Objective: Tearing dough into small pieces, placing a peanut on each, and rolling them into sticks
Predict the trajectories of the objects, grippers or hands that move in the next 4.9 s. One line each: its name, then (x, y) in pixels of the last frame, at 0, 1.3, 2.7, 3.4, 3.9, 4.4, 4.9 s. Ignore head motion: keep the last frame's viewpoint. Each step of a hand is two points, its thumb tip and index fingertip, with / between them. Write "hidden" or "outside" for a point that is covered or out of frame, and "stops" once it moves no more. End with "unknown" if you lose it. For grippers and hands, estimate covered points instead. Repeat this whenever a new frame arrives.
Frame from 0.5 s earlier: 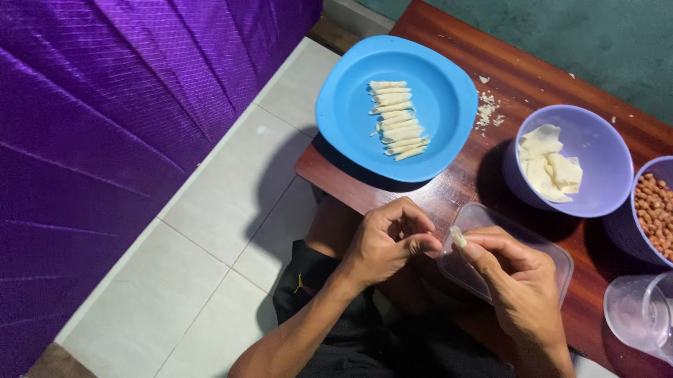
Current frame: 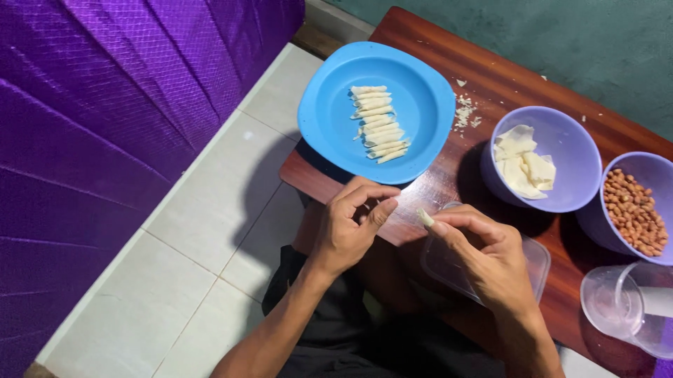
rolled dough stick: (425, 218) (390, 89) (386, 117) stops
thin flat dough piece: hidden hidden hidden (517, 191) (567, 195) (573, 216) (544, 255)
left hand: (398, 207)/(400, 196) (372, 98)/(388, 60) (482, 157)/(513, 114) (551, 164)/(581, 137) (562, 190)/(590, 151) (571, 214)/(582, 189) (562, 246)/(562, 242)
right hand: (437, 230)/(429, 228) (408, 94)/(405, 91) (590, 153)/(586, 141) (534, 203)/(530, 200) (586, 189)/(578, 184) (588, 225)/(584, 200) (554, 264)/(557, 240)

